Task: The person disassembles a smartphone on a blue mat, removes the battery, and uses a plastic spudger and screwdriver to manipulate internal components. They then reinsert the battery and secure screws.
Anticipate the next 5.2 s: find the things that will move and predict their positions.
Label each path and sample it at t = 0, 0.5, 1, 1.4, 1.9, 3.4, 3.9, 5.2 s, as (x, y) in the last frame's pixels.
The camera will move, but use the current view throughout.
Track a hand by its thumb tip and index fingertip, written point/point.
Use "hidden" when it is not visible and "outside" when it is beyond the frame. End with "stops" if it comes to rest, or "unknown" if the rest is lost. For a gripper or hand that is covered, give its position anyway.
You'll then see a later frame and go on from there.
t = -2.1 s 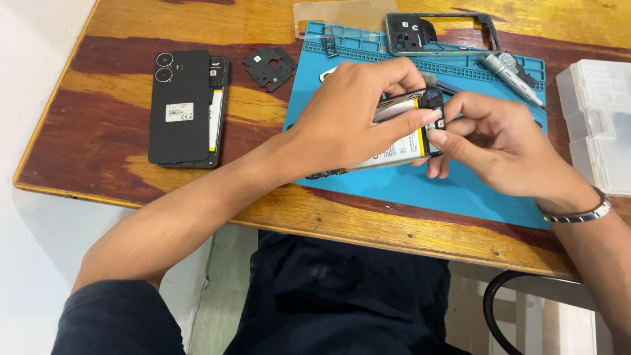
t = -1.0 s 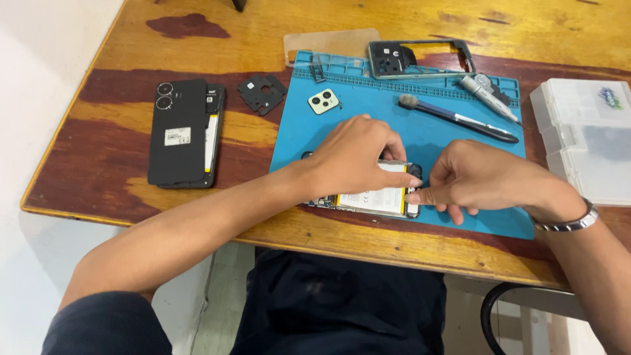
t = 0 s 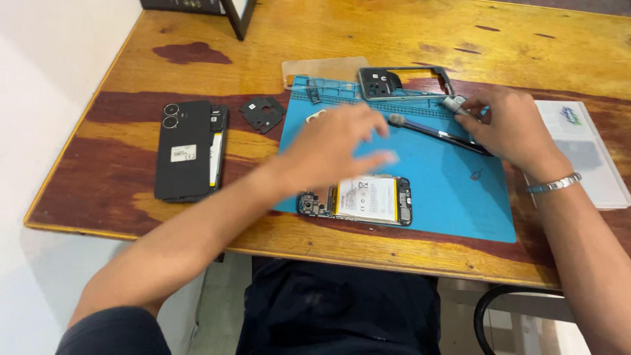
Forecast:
silver precision screwdriver: (463, 111) (462, 102) (454, 100) (457, 107) (466, 115) (429, 142) (420, 149) (417, 155)
left hand: (389, 163)/(378, 140) (307, 120)/(304, 98) (326, 109)/(322, 108) (381, 134)/(377, 139) (390, 142)/(388, 154) (387, 207)/(399, 190) (383, 211)/(394, 191) (399, 223)/(388, 176)
right hand: (459, 119)/(468, 107) (466, 106)/(475, 100) (452, 104)/(463, 95) (446, 111)/(476, 81) (456, 117)/(506, 96) (418, 147)/(432, 112) (415, 159)/(423, 129) (424, 166)/(425, 140)

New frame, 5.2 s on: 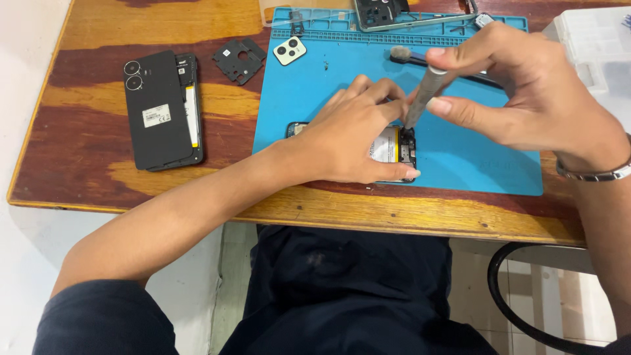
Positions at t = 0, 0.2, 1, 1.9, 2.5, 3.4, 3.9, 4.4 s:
opened smartphone with exposed white battery: (371, 153) (370, 153) (352, 154) stops
silver precision screwdriver: (424, 96) (423, 97) (427, 99) (424, 89) (463, 45) (467, 57) stops
left hand: (410, 180)/(398, 124) (408, 181)/(399, 120) (376, 107)/(380, 75) (344, 35)/(332, 38) (377, 78)/(378, 84) (384, 72)/(391, 88) stops
right hand: (440, 109)/(443, 73) (438, 116)/(441, 76) (438, 119)/(445, 78) (423, 107)/(430, 44) (457, 60)/(509, 18) (462, 69)/(534, 21) stops

